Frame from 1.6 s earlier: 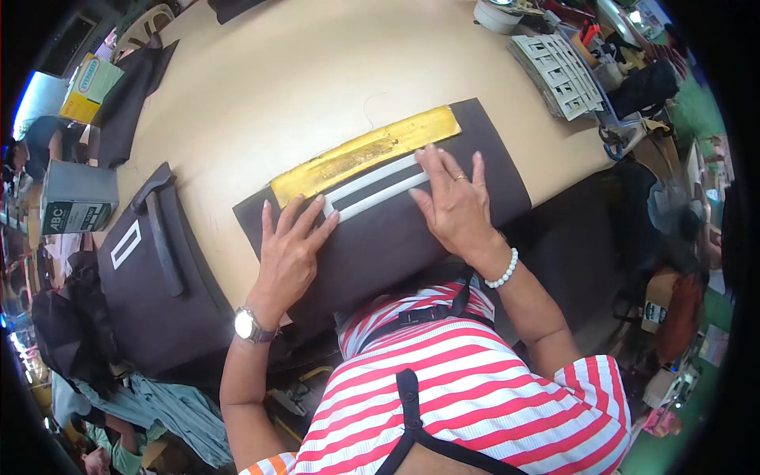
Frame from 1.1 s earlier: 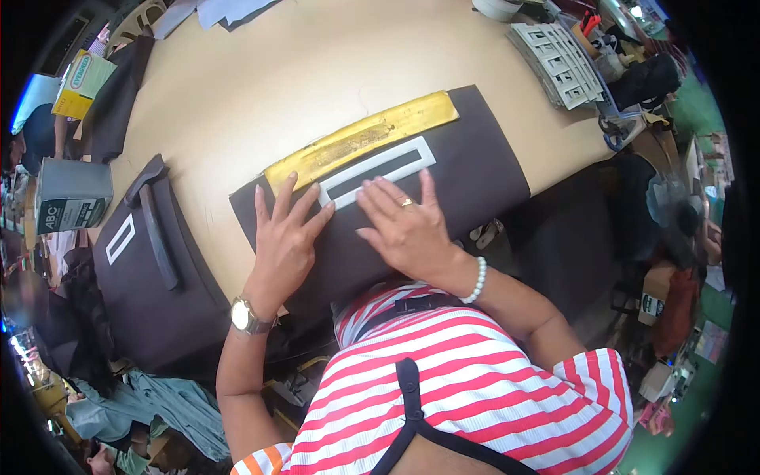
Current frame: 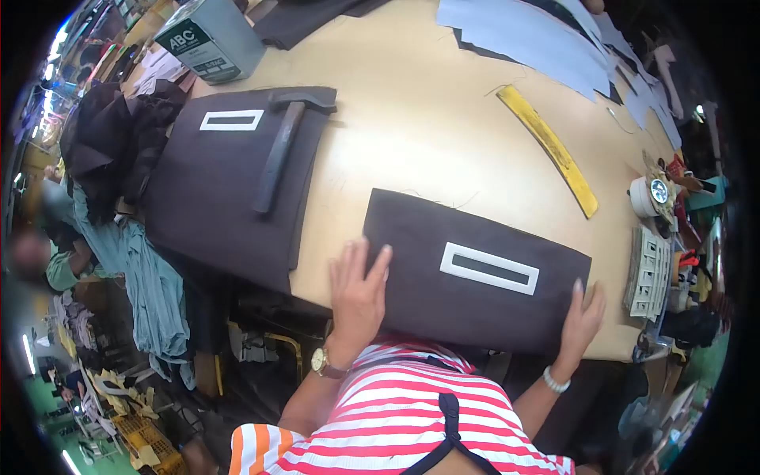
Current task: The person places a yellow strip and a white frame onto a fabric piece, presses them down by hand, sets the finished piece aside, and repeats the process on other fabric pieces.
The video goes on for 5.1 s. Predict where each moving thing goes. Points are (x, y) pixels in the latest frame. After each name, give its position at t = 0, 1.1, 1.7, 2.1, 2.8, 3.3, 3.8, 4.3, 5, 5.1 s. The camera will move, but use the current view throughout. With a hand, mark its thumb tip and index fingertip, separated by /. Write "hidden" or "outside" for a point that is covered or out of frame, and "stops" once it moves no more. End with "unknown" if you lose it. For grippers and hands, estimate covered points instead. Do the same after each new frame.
dark brown fabric piece: (475, 279) (230, 199) (235, 185) (244, 183) (248, 177) stops
white rectangular frame: (489, 268) (214, 124) (223, 119) (235, 119) stops
dark-handled hammer: (283, 145) (283, 145) hidden hidden (338, 142) (262, 170) (277, 146) stops
left hand: (381, 275)/(381, 248) (182, 143)/(172, 127) (206, 120)/(191, 123) (233, 99)/(211, 95) unknown
right hand: (580, 287)/(594, 286) (304, 148)/(295, 118) (308, 131)/(310, 111) (318, 124)/(324, 98) (326, 109)/(349, 77) (243, 145)/(254, 113) (387, 279)/(391, 264) (567, 368)/(572, 368) (601, 391)/(596, 387) (595, 380)/(595, 380)

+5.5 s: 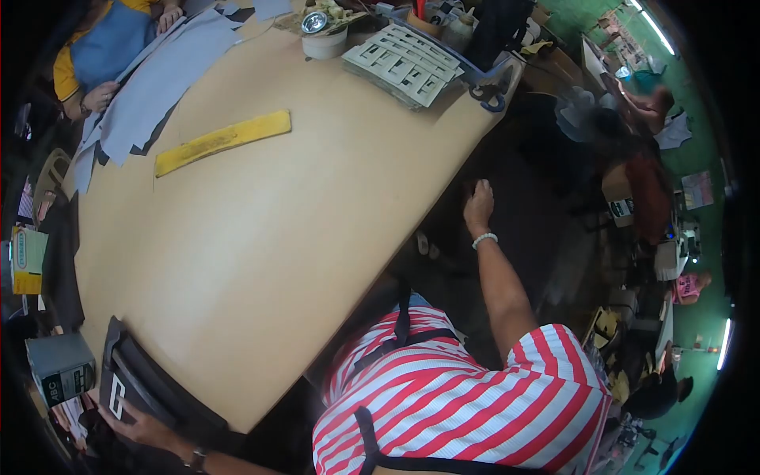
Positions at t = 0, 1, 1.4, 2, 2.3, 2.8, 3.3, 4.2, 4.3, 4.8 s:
dark brown fabric piece: hidden (505, 209) (508, 214) (468, 209) (307, 200) (250, 288) (250, 284) (252, 287) (255, 287) (283, 268)
dark brown fabric piece: hidden hidden hidden hidden hidden hidden hidden (248, 180) (229, 173) (434, 168)
right hand: (468, 190)/(472, 182) (427, 195)/(424, 181) (450, 185)/(451, 182) (433, 85)/(422, 79) (133, 160)/(146, 144) (286, 167)/(294, 139) (293, 156)/(299, 138) (294, 141)/(287, 141) (292, 141)/(288, 141) (483, 174)/(473, 150)

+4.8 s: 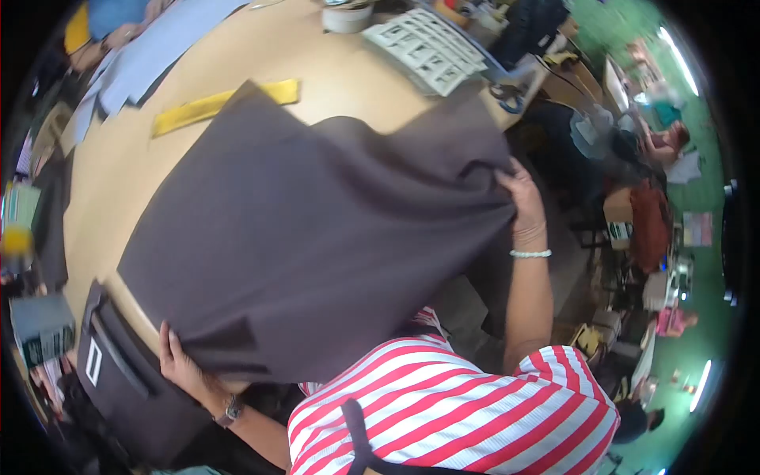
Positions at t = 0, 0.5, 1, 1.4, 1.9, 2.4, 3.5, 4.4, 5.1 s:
yellow strip: (220, 106) (220, 106) (220, 106) (220, 106) (220, 106) (220, 106) (202, 275) (226, 245) (223, 246)
dark brown fabric piece: (273, 243) (267, 259) (268, 262) (264, 262) (269, 266) (292, 276) (280, 283) stops
dark brown fabric piece: (445, 160) (502, 232) (510, 228) (472, 236) stops
left hand: (169, 331)/(164, 320) (167, 338)/(159, 326) (171, 334)/(162, 324) (186, 344)/(165, 324) (197, 353)/(177, 339) (235, 346)/(192, 333) (305, 309)/(257, 284) (206, 325)/(184, 315) (204, 323)/(184, 311)
right hand: (493, 174)/(486, 148) (569, 209)/(573, 214) (508, 199)/(528, 198) (349, 176)/(351, 143) (328, 143)/(324, 108) (342, 172)/(344, 136) (210, 227)/(212, 210) (300, 199)/(293, 179) (296, 203)/(288, 176)

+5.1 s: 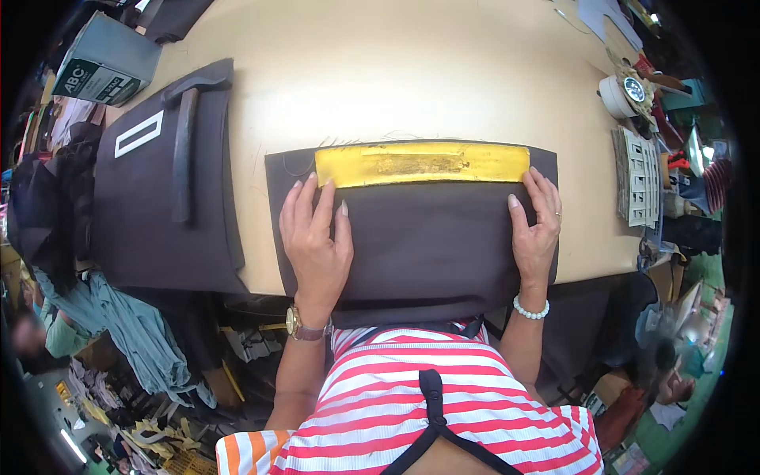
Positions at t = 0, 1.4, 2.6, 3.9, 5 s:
left hand: (338, 209)/(329, 181) (337, 208)/(332, 180) (339, 209)/(332, 181) (337, 208)/(332, 181) (371, 195)/(394, 158)
right hand: (514, 199)/(527, 175) (511, 201)/(527, 177) (512, 200)/(527, 176) (506, 196)/(519, 171) (546, 161)/(549, 160)

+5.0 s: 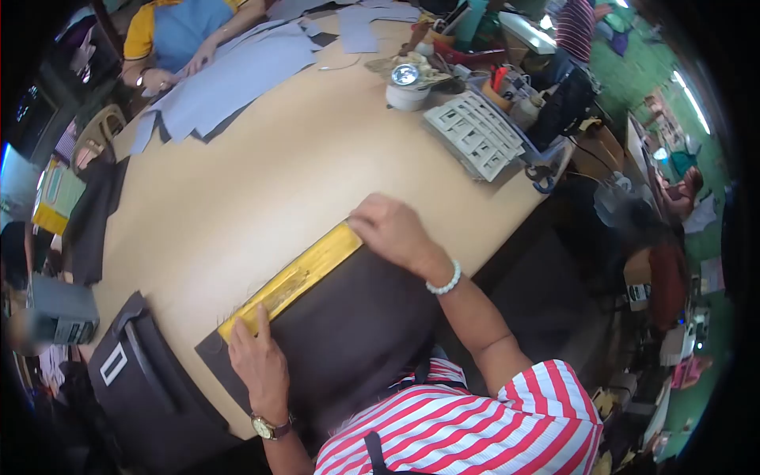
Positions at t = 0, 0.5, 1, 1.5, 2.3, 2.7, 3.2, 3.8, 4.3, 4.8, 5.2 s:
white rectangular frame: hidden (495, 123) (514, 98) (321, 264) (297, 316) (296, 315) (297, 315) (300, 314) (295, 315) (301, 314) (301, 313)
left hand: (262, 338)/(257, 306) (261, 339)/(255, 305) (261, 336)/(255, 307) (246, 324)/(252, 308) (256, 344)/(244, 308) (258, 343)/(245, 308) (260, 344)/(246, 309) (269, 356)/(277, 339) (264, 365)/(276, 341) stops
right hand: (356, 221)/(361, 217) (508, 153)/(511, 147) (533, 131)/(530, 122) (372, 239)/(363, 218) (335, 281)/(331, 260) (340, 279)/(342, 253) (340, 278)/(346, 261) (355, 276)/(344, 267) (300, 324)/(292, 291) (340, 281)/(343, 253) (339, 280)/(340, 258)

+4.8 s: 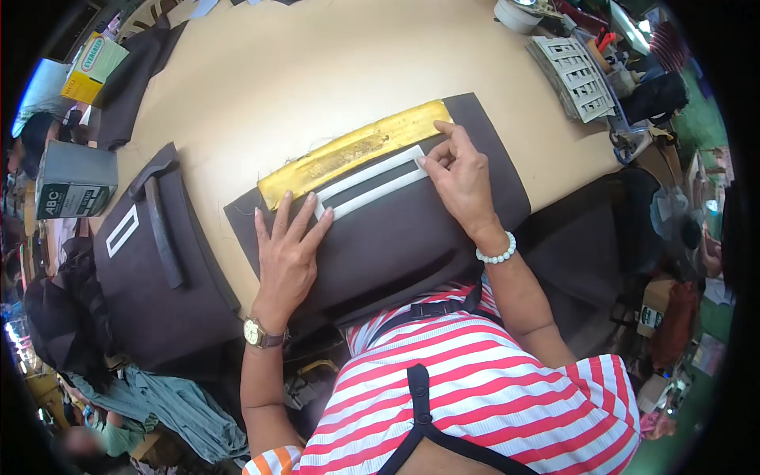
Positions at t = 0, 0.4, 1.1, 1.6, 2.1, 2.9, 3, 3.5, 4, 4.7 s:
yellow strip: (354, 150) (354, 150) (354, 150) (354, 150) (354, 150) (354, 150) (354, 150) (348, 146) (353, 38) (353, 38)
dark brown fabric piece: (378, 223) (378, 223) (378, 223) (378, 223) (378, 223) (378, 223) (378, 223) (378, 223) (384, 203) (140, 323)
white rectangular frame: (372, 183) (371, 182) (371, 184) (371, 184) (371, 184) (371, 184) (371, 184) (371, 184) (360, 188) (76, 335)
left hand: (303, 239)/(330, 212) (301, 240)/(330, 211) (305, 239)/(328, 211) (296, 243)/(328, 212) (298, 241)/(327, 213) (313, 223)/(308, 187) (359, 225)/(337, 178) (273, 260)/(235, 241) (276, 253)/(259, 236) (65, 389)/(45, 379)
right hand: (425, 158)/(436, 129) (425, 157)/(431, 134) (332, 233)/(327, 191) (416, 175)/(422, 140) (351, 226)/(354, 194) (418, 155)/(430, 126) (363, 204)/(367, 156) (405, 142)/(405, 112) (474, 121)/(495, 101) (121, 233)/(73, 228)

